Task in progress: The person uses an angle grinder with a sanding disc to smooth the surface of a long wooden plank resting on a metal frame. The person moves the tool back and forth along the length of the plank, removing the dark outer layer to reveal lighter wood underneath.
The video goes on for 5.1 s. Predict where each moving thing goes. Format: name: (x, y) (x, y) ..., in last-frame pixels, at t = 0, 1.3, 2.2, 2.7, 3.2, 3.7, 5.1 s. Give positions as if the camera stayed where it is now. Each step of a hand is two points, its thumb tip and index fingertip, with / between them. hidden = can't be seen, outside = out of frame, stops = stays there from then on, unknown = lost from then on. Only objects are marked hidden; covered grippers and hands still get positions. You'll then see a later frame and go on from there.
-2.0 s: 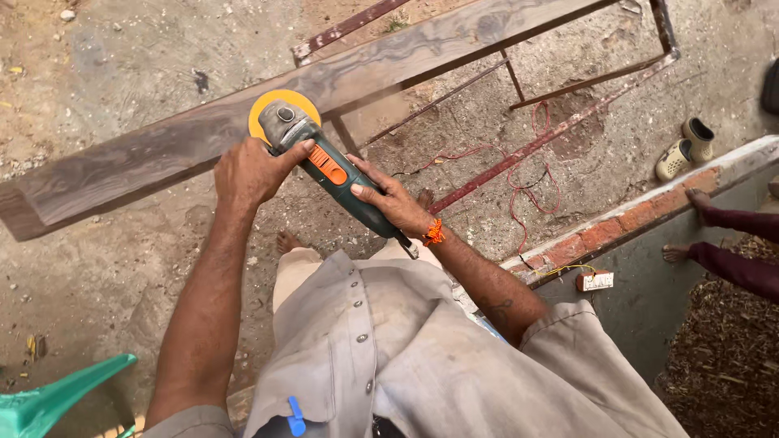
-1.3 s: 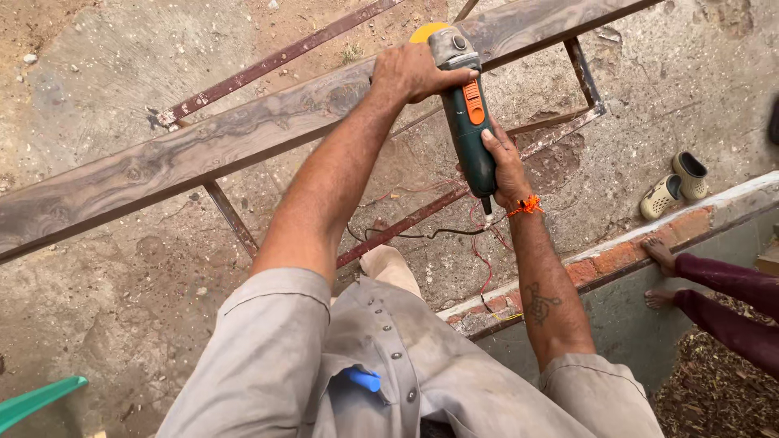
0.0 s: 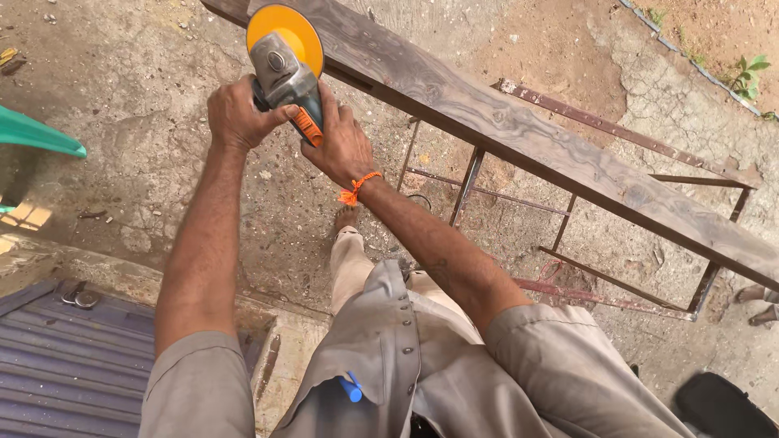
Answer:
green angle grinder with yellow sanding disc: (292, 85) (501, 202) (695, 283) outside outside outside (590, 228)
long wooden plank: (542, 148) (542, 148) (542, 148) (542, 148) (556, 180) (566, 201) (559, 181)
left hand: (299, 109)/(265, 95) (372, 247)/(369, 241) (560, 251)/(551, 250) (558, 190)/(538, 191) (551, 163)/(572, 148) (576, 211)/(588, 196) (598, 229)/(546, 214)
right hand: (305, 147)/(324, 78) (481, 242)/(524, 211) (671, 289)/(698, 289) outside outside outside (593, 251)/(606, 219)

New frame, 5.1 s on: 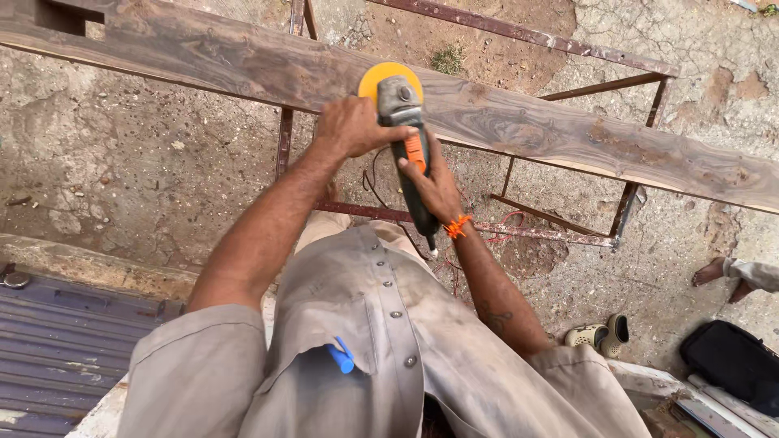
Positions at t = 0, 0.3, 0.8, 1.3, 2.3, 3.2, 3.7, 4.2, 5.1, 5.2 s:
green angle grinder with yellow sanding disc: (405, 136) (424, 146) (47, 49) (116, 50) (37, 76) (377, 131) (254, 101) (289, 80) (473, 139) (554, 154)
left hand: (411, 135)/(366, 128) (433, 150)/(394, 127) (33, 39)/(15, 54) (102, 44)/(79, 49) (27, 69)/(3, 86) (385, 130)/(348, 106) (249, 94)/(207, 89) (287, 74)/(259, 54) (481, 130)/(437, 112) (568, 147)/(526, 120)
right hand: (401, 161)/(424, 124) (415, 168)/(436, 141) (34, 76)/(73, 27) (134, 100)/(161, 69) (55, 115)/(90, 83) (385, 167)/(391, 154) (269, 139)/(283, 119) (301, 116)/(312, 102) (469, 177)/(487, 153) (547, 194)/(556, 173)

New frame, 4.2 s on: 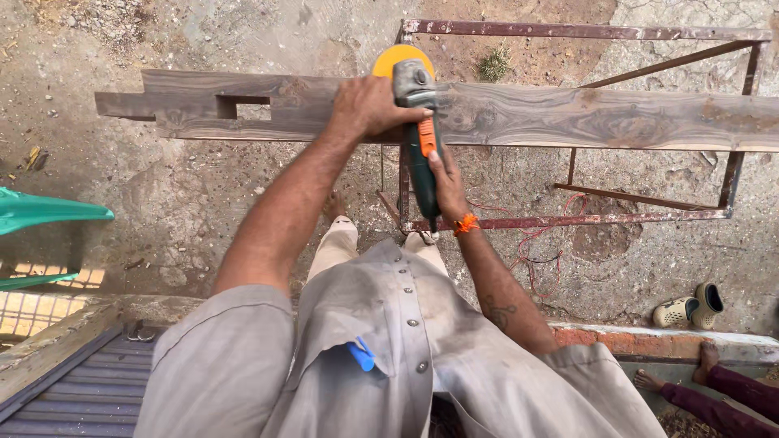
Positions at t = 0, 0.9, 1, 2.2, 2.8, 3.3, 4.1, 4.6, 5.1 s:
green angle grinder with yellow sanding disc: (417, 124) (589, 145) (669, 145) outside outside outside outside outside outside
left hand: (426, 120)/(388, 107) (600, 136)/(548, 126) (687, 136)/(634, 117) outside/(752, 153) outside outside outside outside unknown
right hand: (433, 153)/(431, 138) (593, 181)/(600, 155) (670, 184)/(668, 161) outside/(768, 194) outside outside outside outside outside

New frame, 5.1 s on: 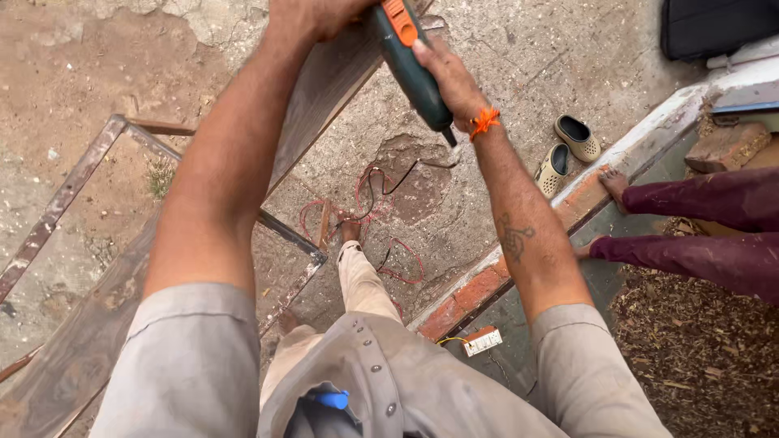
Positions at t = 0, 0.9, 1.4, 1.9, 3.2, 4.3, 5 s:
green angle grinder with yellow sanding disc: (392, 24) (298, 174) (102, 373) (239, 293) (240, 235) (289, 218) outside
right hand: (415, 54)/(410, 42) (326, 202)/(327, 186) (139, 397)/(149, 350) (271, 321)/(276, 283) (268, 259)/(282, 235) (317, 242)/(320, 229) outside

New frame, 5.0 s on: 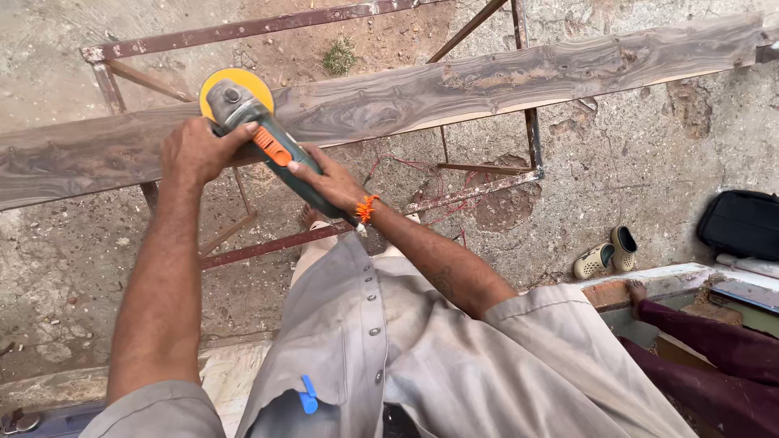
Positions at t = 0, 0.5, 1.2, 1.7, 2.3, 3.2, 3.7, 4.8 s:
green angle grinder with yellow sanding disc: (264, 139) (394, 121) (630, 120) (371, 162) (152, 194) outside (90, 229) (422, 151)
left hand: (262, 130)/(228, 144) (395, 112)/(346, 110) (650, 112)/(605, 85) (375, 157)/(332, 148) (142, 191)/(118, 192) outside (109, 267)/(70, 242) (238, 167)/(254, 161)
right hand: (297, 168)/(302, 146) (413, 160)/(419, 128) (638, 151)/(630, 138) (390, 196)/(393, 169) (183, 225)/(189, 189) outside (103, 273)/(122, 223) (408, 185)/(450, 153)

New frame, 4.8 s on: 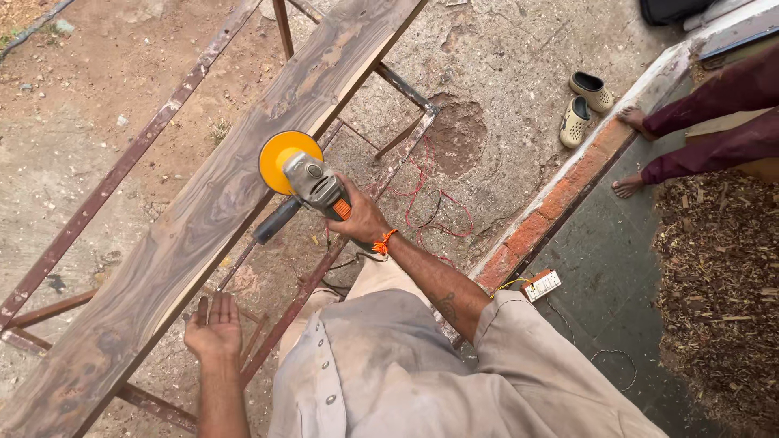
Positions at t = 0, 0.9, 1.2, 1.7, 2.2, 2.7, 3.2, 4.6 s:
green angle grinder with yellow sanding disc: (315, 186) outside (525, 65) (463, 54) (275, 186) (102, 406) (211, 268) outside
long wooden plank: (195, 225) (253, 189) (232, 208) (195, 235) stops
left hand: (196, 315)/(209, 297) (201, 259)/(211, 233) (209, 253)/(217, 227) (249, 210)/(262, 200) (275, 178)/(250, 205) (91, 404)/(98, 424) (194, 266)/(182, 276) outside
right hand: (328, 221)/(339, 167) outside (522, 60)/(512, 63) (454, 78)/(465, 45) (283, 210)/(272, 176) (130, 418)/(110, 372) (247, 280)/(233, 254) outside

